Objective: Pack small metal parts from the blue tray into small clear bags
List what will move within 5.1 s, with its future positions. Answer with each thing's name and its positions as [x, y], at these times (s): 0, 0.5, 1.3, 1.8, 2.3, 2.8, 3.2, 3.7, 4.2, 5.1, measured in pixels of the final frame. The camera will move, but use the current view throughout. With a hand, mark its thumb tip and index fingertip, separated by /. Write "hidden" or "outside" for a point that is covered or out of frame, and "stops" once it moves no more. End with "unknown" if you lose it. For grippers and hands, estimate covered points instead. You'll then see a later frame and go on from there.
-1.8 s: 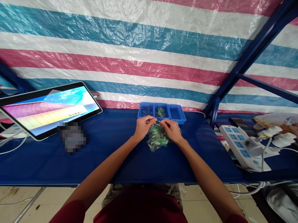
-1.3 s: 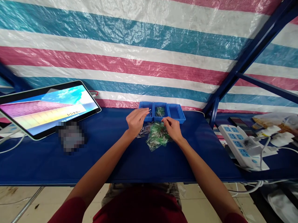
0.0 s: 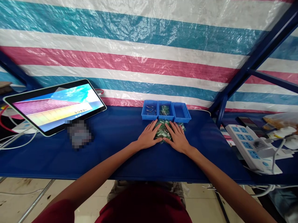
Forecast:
small metal pin: hidden hidden hidden hidden hidden [149, 123] [155, 117] [163, 118] [160, 120] [163, 117]
left hand: [164, 139]/[162, 124] [163, 139]/[161, 122] [159, 121]/[162, 120] [152, 110]/[154, 110] [148, 124]/[147, 123] [147, 125]/[147, 125] [153, 118]/[154, 119] [162, 119]/[162, 118] [159, 119]/[158, 123] [159, 118]/[162, 118]
right hand: [163, 138]/[165, 124] [164, 138]/[166, 123] [162, 140]/[165, 125] [167, 131]/[167, 122] [164, 116]/[162, 116] [164, 119]/[161, 120] [164, 116]/[161, 114] [166, 118]/[164, 119] [163, 121]/[162, 121] [168, 118]/[164, 119]

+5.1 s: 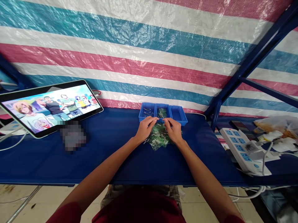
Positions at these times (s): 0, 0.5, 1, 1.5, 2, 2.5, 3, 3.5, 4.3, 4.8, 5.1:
right hand: [165, 120]/[162, 122] [159, 126]/[157, 125] [161, 123]/[160, 125] [162, 121]/[162, 129] [161, 123]/[159, 122] [163, 121]/[162, 124] [163, 120]/[163, 126] [166, 119]/[163, 123] [163, 121]/[162, 124] [162, 122]/[160, 124] [164, 120]/[161, 122]

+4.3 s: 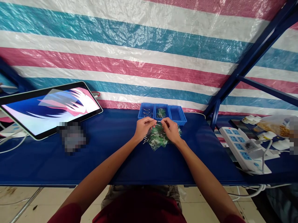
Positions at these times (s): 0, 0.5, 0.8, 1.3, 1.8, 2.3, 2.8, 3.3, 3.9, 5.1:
small metal pin: [159, 121] [158, 122] [156, 118] [148, 110] hidden hidden hidden hidden hidden hidden
left hand: [157, 121]/[156, 123] [157, 120]/[156, 121] [154, 120]/[156, 119] [148, 113]/[149, 109] [153, 128]/[151, 129] [153, 125]/[152, 129] [154, 120]/[153, 124] [152, 118]/[151, 120] [157, 121]/[155, 116] [155, 118]/[155, 120]
right hand: [162, 121]/[161, 124] [161, 122]/[159, 124] [163, 120]/[160, 123] [162, 121]/[160, 124] [162, 121]/[160, 124] [162, 121]/[160, 124] [163, 121]/[160, 124] [160, 122]/[161, 115] [164, 121]/[159, 117] [162, 122]/[160, 123]

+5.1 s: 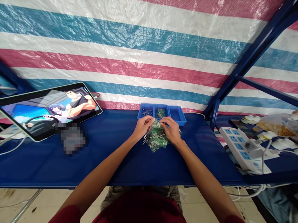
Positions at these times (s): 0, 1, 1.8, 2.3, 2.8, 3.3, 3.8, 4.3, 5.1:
small clear plastic bag: [157, 124] [159, 122] [158, 124] [157, 124] [158, 123] [151, 113] hidden hidden hidden
left hand: [155, 118]/[155, 121] [157, 121]/[155, 117] [156, 119]/[155, 117] [155, 119]/[154, 121] [153, 118]/[155, 120] [149, 113]/[149, 114] [152, 109]/[152, 106] [152, 122]/[153, 124] [157, 120]/[158, 120]
right hand: [162, 122]/[159, 124] [163, 121]/[161, 117] [161, 124]/[158, 122] [161, 123]/[159, 122] [162, 122]/[159, 121] [165, 120]/[161, 120] [166, 119]/[162, 121] [162, 126]/[165, 127] [165, 121]/[165, 124]

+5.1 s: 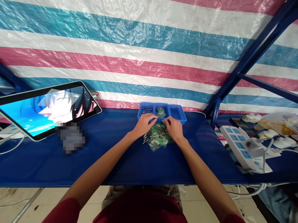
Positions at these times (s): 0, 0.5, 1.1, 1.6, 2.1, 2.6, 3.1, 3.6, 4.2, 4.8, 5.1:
left hand: [157, 120]/[158, 119] [159, 123]/[158, 125] [158, 124]/[155, 126] [153, 116]/[152, 125] [154, 120]/[153, 118] [156, 122]/[154, 117] [157, 122]/[155, 116] [156, 121]/[155, 120] [150, 116]/[150, 116] [145, 124]/[147, 124] [146, 124]/[146, 125]
right hand: [165, 120]/[165, 123] [165, 118]/[164, 120] [162, 122]/[159, 121] [161, 122]/[158, 122] [164, 121]/[160, 118] [164, 121]/[158, 119] [164, 121]/[159, 120] [164, 119]/[162, 114] [158, 125]/[161, 128] [166, 119]/[164, 120] [164, 120]/[162, 121]

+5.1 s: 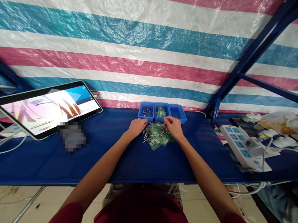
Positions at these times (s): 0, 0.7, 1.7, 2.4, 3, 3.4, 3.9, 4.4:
small metal pin: [148, 124] [156, 122] [158, 121] [159, 122] [159, 120] [159, 121] [159, 120] [158, 123]
left hand: [146, 124]/[146, 125] [153, 124]/[154, 127] [156, 121]/[155, 124] [157, 121]/[157, 121] [157, 121]/[157, 118] [158, 122]/[157, 121] [158, 123]/[158, 122] [158, 122]/[156, 119]
right hand: [164, 119]/[162, 121] [160, 123]/[157, 122] [160, 121]/[160, 123] [160, 121]/[161, 128] [162, 120]/[160, 121] [161, 119]/[161, 124] [165, 116]/[164, 124] [158, 124]/[156, 124]

